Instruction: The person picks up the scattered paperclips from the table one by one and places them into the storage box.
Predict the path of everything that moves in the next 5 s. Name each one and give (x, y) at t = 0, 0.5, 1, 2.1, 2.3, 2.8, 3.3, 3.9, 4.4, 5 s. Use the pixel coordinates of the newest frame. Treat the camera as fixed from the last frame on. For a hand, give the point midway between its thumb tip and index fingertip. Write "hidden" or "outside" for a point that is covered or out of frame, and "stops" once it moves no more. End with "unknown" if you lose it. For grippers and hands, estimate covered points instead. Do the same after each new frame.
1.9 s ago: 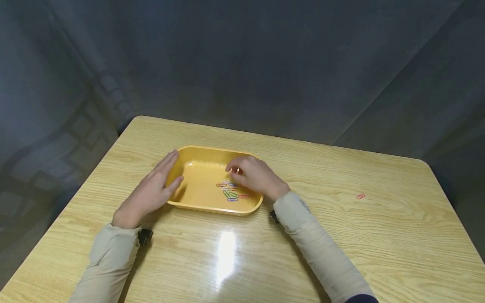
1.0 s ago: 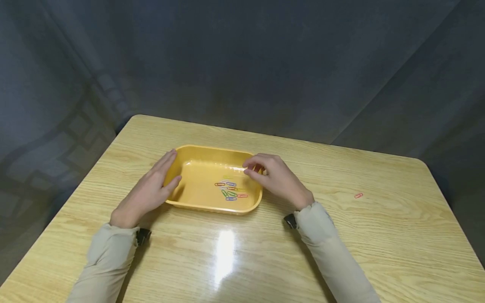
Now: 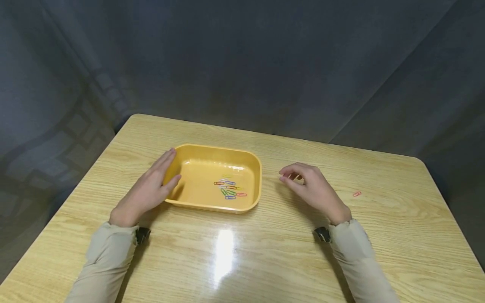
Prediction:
pinkish-red paperclip: (357, 194) (357, 194) (357, 194) (357, 194) (357, 194) (357, 194) (357, 194) (352, 195) (344, 192) (329, 188)
right hand: (283, 178) (297, 182) (311, 186) (340, 193) (345, 195) (356, 197) (359, 198) (356, 199) (347, 194) (331, 190)

